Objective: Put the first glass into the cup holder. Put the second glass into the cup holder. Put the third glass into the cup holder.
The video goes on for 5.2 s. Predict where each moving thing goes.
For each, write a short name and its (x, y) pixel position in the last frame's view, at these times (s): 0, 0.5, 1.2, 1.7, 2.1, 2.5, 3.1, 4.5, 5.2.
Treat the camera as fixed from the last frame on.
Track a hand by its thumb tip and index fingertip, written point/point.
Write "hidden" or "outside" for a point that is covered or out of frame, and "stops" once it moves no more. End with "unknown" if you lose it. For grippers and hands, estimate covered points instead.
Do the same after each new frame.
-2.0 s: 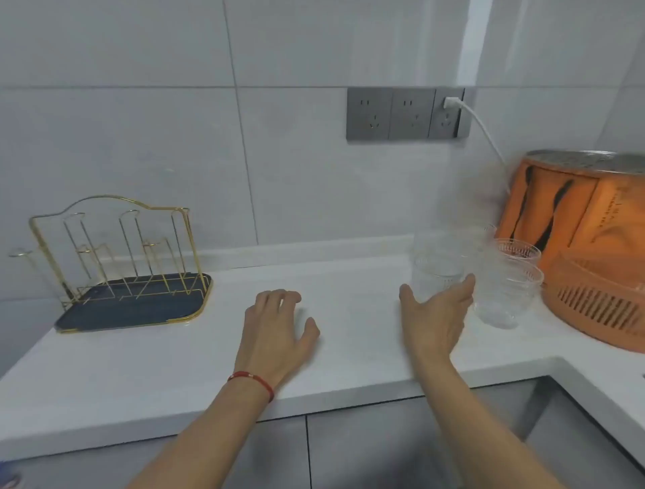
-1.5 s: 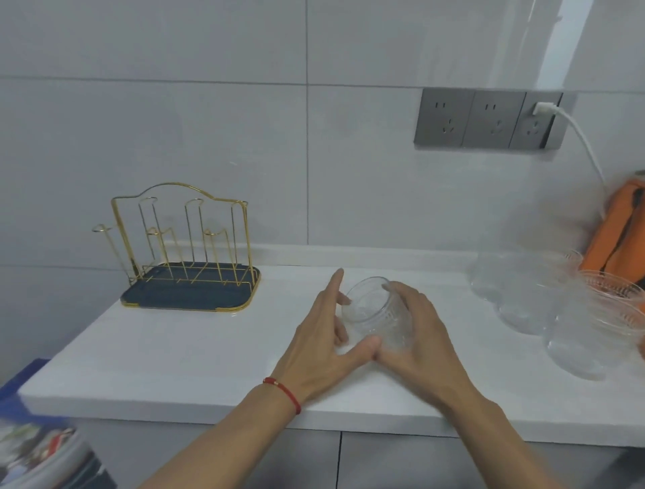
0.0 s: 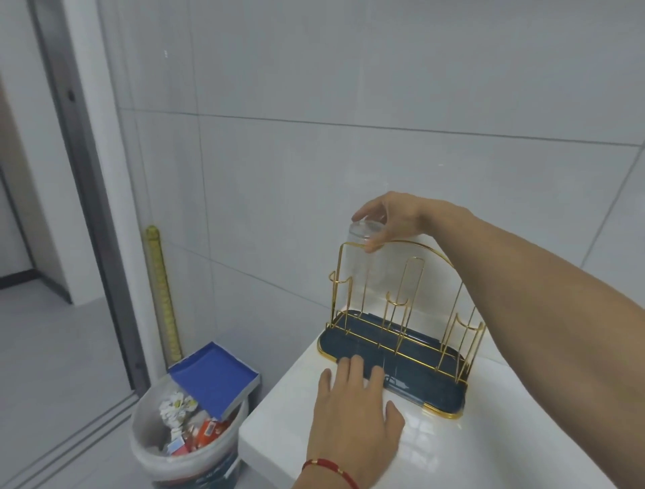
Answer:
clear ribbed glass: (365, 248) (360, 269) stops
clear ribbed glass: hidden hidden hidden hidden hidden outside (598, 448) (411, 282) (411, 285)
left hand: (393, 399)/(379, 368) (392, 397)/(379, 367) outside/(614, 482) outside outside outside (558, 434)/(523, 377) (438, 428)/(423, 395) (448, 447)/(441, 415)
right hand: (363, 251)/(355, 222) (379, 233)/(372, 217) outside unknown

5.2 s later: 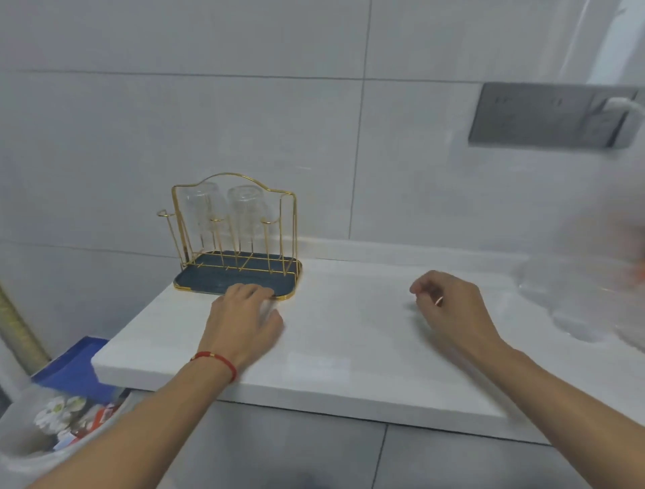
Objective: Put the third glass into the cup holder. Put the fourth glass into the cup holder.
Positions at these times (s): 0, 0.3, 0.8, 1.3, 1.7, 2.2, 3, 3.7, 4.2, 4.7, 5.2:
clear ribbed glass: (587, 305) (587, 305) (587, 305) (560, 287) (459, 302) (384, 226) (289, 189) (286, 214) stops
left hand: (274, 312)/(272, 297) (392, 308)/(392, 296) (461, 319)/(449, 287) (476, 317)/(458, 285) (469, 300)/(440, 266) (307, 293)/(302, 285) (301, 307)/(292, 310) (304, 307)/(290, 309) (324, 314)/(323, 302) (500, 340)/(493, 315) (498, 337)/(491, 310)
right hand: (427, 299)/(414, 297) (521, 323)/(508, 313) (553, 301)/(634, 311) (520, 297)/(576, 297) (453, 327)/(478, 272) (400, 216)/(409, 202) (282, 174)/(299, 155) (291, 206)/(296, 185) (443, 304)/(429, 288) (602, 312)/outside (597, 301)/outside

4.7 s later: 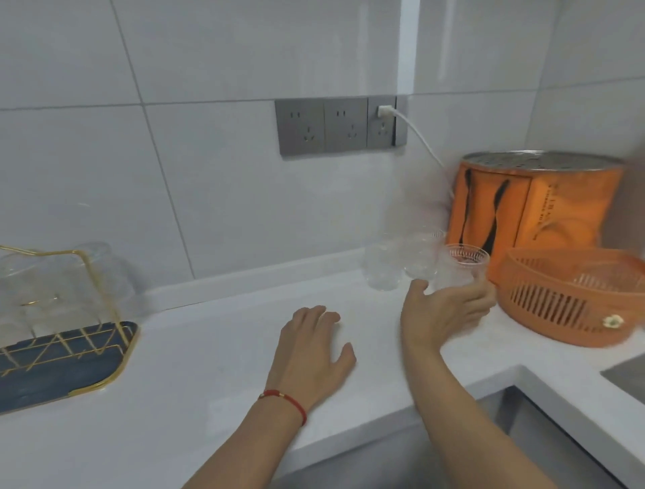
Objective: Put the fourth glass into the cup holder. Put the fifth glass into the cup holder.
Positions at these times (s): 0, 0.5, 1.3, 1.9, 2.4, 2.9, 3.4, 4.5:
clear ribbed glass: (462, 269) (445, 271) (227, 338) (24, 320) outside outside stops
left hand: (345, 343)/(339, 319) (343, 342)/(336, 315) (209, 340)/(198, 310) (56, 416)/(51, 383) (58, 420)/(52, 394) (59, 421)/(52, 394) (50, 422)/(54, 394) (332, 334)/(318, 307)
right hand: (419, 286)/(471, 274) (418, 276)/(470, 279) (254, 331)/(244, 314) (42, 296)/(73, 275) outside outside outside (370, 276)/(408, 269)

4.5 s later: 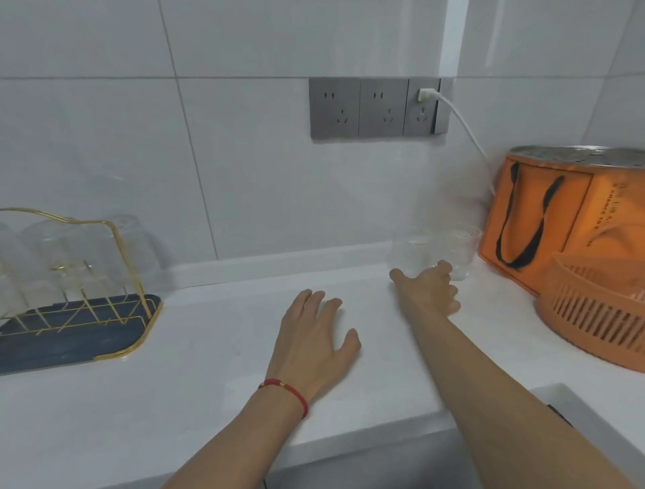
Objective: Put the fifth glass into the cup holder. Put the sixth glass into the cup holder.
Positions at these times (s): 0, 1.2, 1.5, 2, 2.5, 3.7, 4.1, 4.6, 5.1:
clear ribbed glass: (413, 258) (163, 322) (23, 239) outside (9, 305) stops
clear ribbed glass: (457, 251) (457, 251) hidden hidden hidden (459, 248) (427, 253) (278, 311) (157, 250)
left hand: (351, 328)/(339, 299) (85, 321)/(116, 311) (96, 374)/(73, 346) (105, 384)/(94, 355) (103, 387)/(94, 353) (346, 311)/(335, 285) (347, 308)/(337, 282) (251, 298)/(236, 289) (99, 358)/(110, 363)
right hand: (396, 272)/(438, 267) (158, 324)/(169, 286) outside/(17, 177) outside outside (429, 256)/(481, 259) (401, 265)/(443, 261) (255, 354)/(276, 286) (104, 248)/(130, 200)

